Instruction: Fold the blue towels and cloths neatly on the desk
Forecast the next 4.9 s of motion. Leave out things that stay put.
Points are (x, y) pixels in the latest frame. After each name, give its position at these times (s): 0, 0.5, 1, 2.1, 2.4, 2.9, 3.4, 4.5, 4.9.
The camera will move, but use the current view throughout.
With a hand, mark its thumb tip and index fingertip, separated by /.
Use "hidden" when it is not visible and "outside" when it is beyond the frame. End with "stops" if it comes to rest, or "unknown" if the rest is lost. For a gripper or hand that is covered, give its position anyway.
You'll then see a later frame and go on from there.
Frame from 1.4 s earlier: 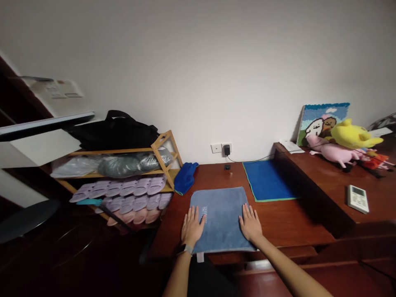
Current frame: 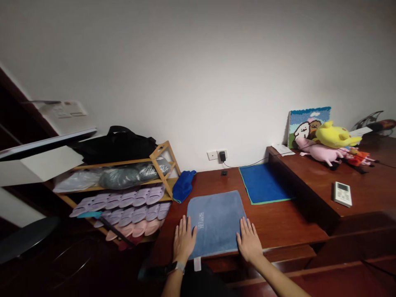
gray-blue towel with white lettering: (215, 221) (215, 221) (215, 221) (215, 221) (215, 221) (207, 226) (219, 235) (259, 161) (261, 187)
left hand: (197, 227)/(192, 216) (213, 234)/(209, 222) (196, 240)/(189, 227) (192, 240)/(190, 227) (184, 247)/(185, 234) (177, 268)/(178, 255) (173, 250)/(173, 245) (237, 177)/(237, 177) (242, 212)/(245, 210)
right hand: (237, 234)/(241, 220) (237, 233)/(240, 220) (238, 228)/(241, 216) (258, 212)/(257, 203) (259, 224)/(258, 213) (238, 253)/(230, 247) (258, 232)/(254, 230) (290, 167)/(288, 166) (293, 206)/(289, 206)

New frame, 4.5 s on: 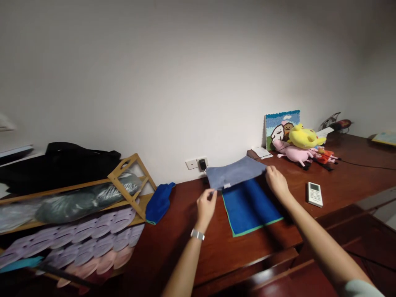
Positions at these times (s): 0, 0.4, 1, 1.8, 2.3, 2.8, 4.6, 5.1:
gray-blue towel with white lettering: (235, 172) (242, 197) (240, 199) (237, 197) stops
bright blue cloth with green trim: (159, 202) (159, 202) (159, 202) (159, 202) (159, 202) (159, 202) (170, 211) (199, 239)
left hand: (215, 192)/(215, 191) (225, 227)/(228, 224) (208, 230)/(208, 223) (204, 230)/(204, 224) (204, 230)/(204, 224) (204, 230)/(204, 224) (204, 249)/(209, 245) (201, 270)/(202, 267)
right hand: (268, 174)/(266, 173) (275, 212)/(272, 212) (270, 207)/(268, 205) (253, 174)/(255, 175) (250, 190)/(249, 184) (239, 210)/(240, 200) (184, 232)/(181, 234) (223, 279)/(213, 275)

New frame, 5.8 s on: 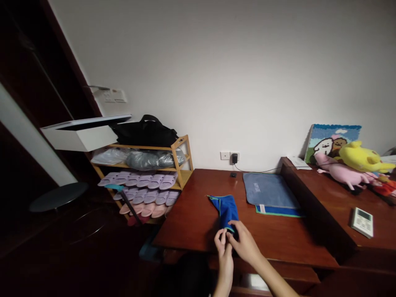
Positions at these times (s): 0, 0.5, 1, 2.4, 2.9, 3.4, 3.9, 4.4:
bright blue cloth with green trim: (227, 213) (227, 220) (223, 219) (236, 249) (231, 201) (229, 200) (225, 217) (224, 221)
left hand: (229, 238)/(223, 230) (224, 238)/(215, 232) (224, 241)/(219, 238) unknown
right hand: (231, 234)/(228, 226) (231, 246)/(232, 247) (226, 241)/(226, 245) (337, 210)/(333, 215) unknown

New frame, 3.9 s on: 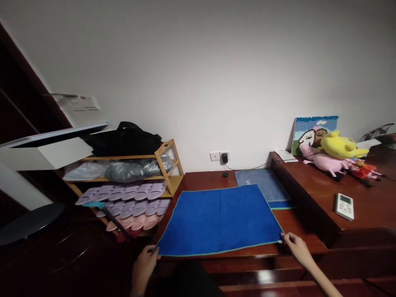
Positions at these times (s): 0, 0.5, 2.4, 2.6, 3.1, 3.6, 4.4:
left hand: (157, 246)/(157, 248) (152, 253)/(151, 255) unknown
right hand: (282, 233)/(288, 245) (282, 246)/(288, 257) (241, 224)/(240, 215) (222, 207)/(223, 199) (212, 200)/(214, 194) (250, 192)/(252, 186) (266, 218)/(268, 209)

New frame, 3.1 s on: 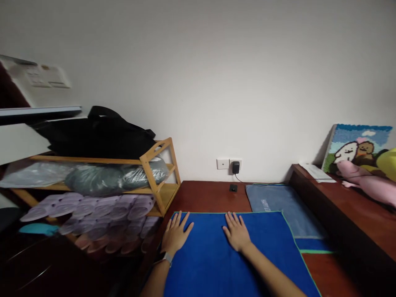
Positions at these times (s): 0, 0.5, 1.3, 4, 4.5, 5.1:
bright blue cloth with green trim: (223, 256) (223, 256) (223, 256) (191, 275) (191, 276) (170, 287)
left hand: (194, 225)/(190, 213) (189, 226)/(187, 216) (168, 281)/(166, 259) unknown
right hand: (221, 229)/(223, 217) (273, 220)/(274, 210) (302, 269)/(300, 250) (177, 219)/(173, 220) (175, 222)/(171, 223) (219, 201)/(217, 194)

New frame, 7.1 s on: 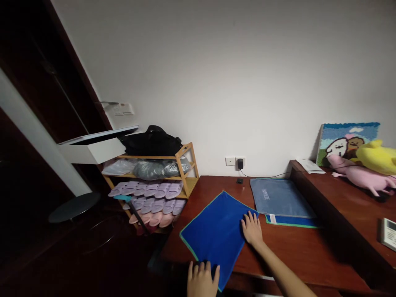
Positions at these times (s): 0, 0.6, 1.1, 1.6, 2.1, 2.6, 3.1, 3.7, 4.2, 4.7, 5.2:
left hand: (215, 263)/(211, 262) (213, 256)/(207, 241) (226, 236)/(225, 229) (222, 211)/(220, 203) unknown
right hand: (243, 221)/(245, 215) (238, 223)/(239, 214) (239, 213)/(245, 206) (239, 214)/(243, 205) (237, 207)/(241, 200) (236, 207)/(241, 199) (236, 203)/(241, 195) (238, 208)/(242, 200) (238, 208)/(242, 200) (237, 216)/(241, 208) (238, 217)/(242, 208)

